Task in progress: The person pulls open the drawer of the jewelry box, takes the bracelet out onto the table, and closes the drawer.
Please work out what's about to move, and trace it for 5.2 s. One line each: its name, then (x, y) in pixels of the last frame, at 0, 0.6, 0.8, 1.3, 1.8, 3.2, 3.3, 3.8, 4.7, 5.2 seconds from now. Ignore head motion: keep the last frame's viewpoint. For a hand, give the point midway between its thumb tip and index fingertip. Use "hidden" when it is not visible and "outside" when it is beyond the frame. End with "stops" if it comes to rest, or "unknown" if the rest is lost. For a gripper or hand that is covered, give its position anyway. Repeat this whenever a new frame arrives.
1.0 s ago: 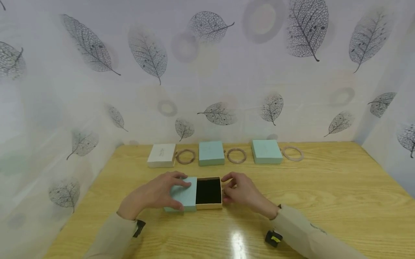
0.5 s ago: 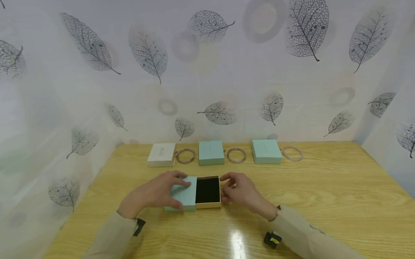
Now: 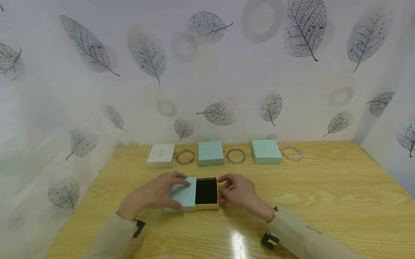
light blue jewelry box with drawer: (182, 194) (182, 194) (182, 194) (181, 194) (181, 193) (181, 194) (181, 194) (180, 194) (183, 193) (196, 189)
right hand: (219, 187) (216, 187) (215, 187) (211, 187) (208, 187) (198, 188) (197, 187) (197, 188) (234, 192) (254, 195)

